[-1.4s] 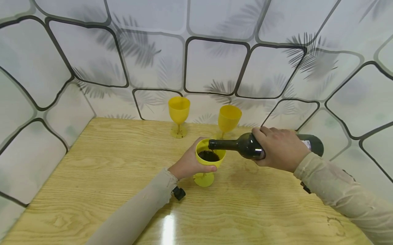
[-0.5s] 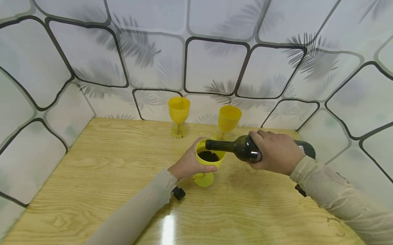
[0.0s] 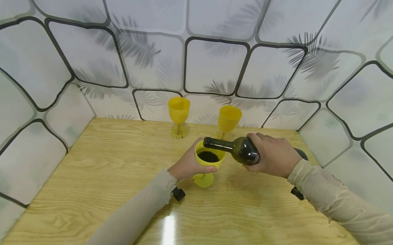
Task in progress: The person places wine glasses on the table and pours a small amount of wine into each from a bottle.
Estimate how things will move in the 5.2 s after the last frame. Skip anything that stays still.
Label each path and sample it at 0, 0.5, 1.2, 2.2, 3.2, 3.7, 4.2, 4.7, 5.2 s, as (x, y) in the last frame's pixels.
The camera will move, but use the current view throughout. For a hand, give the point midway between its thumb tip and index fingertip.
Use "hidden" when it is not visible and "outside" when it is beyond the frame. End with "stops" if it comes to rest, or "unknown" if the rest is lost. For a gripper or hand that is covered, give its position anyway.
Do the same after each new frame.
dark green wine bottle: (257, 152) (252, 154) (248, 154) (263, 141) (274, 142) stops
lime-yellow plastic goblet: (208, 161) (208, 161) (208, 162) (208, 161) (208, 161) (208, 161) (208, 161) (207, 161) (191, 154)
left hand: (214, 155) (214, 155) (215, 155) (215, 156) (215, 155) (215, 156) (214, 155) (214, 155) (196, 147)
right hand: (246, 155) (244, 155) (241, 154) (257, 137) (269, 137) (273, 137) stops

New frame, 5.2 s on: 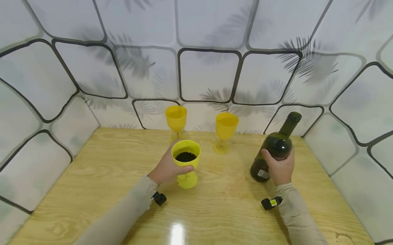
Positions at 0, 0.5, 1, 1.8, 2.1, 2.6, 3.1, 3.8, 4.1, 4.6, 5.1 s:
lime-yellow plastic goblet: (186, 162) (156, 144) (145, 131) (138, 122) stops
golden-yellow plastic goblet: (176, 122) (176, 122) (176, 122) (176, 122) (176, 122) (176, 122) (176, 122) (180, 125) (184, 133) (190, 146) (196, 159)
left hand: (192, 155) (159, 135) (145, 122) (137, 115) (137, 116) (144, 129) (171, 123) (181, 123) (185, 131) (192, 144) (198, 157)

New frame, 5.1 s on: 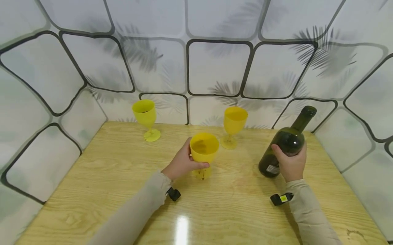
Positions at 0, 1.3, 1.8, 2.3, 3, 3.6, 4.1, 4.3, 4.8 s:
dark green wine bottle: (286, 144) (276, 150) (267, 155) (255, 151) (267, 147) (267, 141) (266, 138) stops
right hand: (283, 138) (273, 145) (263, 150) (253, 151) (256, 148) (256, 144) (255, 141) stops

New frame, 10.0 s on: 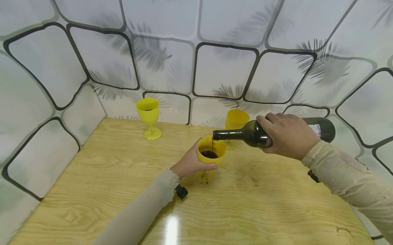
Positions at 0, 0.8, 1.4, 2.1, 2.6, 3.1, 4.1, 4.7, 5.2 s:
dark green wine bottle: (272, 133) (270, 135) (267, 140) (261, 147) (254, 151) (244, 148) (270, 148) (280, 150) (282, 149)
right hand: (261, 135) (259, 138) (257, 142) (250, 149) (244, 150) (242, 149) (265, 146) (275, 146) (278, 145)

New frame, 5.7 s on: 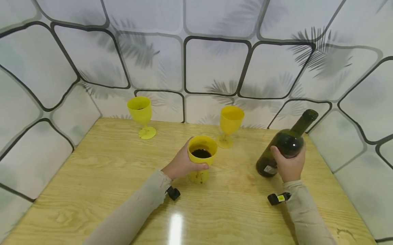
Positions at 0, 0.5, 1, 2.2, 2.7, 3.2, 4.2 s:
golden-yellow plastic goblet: (201, 157) (202, 157) (202, 157) (185, 118) (183, 115) stops
left hand: (207, 153) (208, 151) (205, 152) (186, 114) (183, 111) (195, 130) (230, 118)

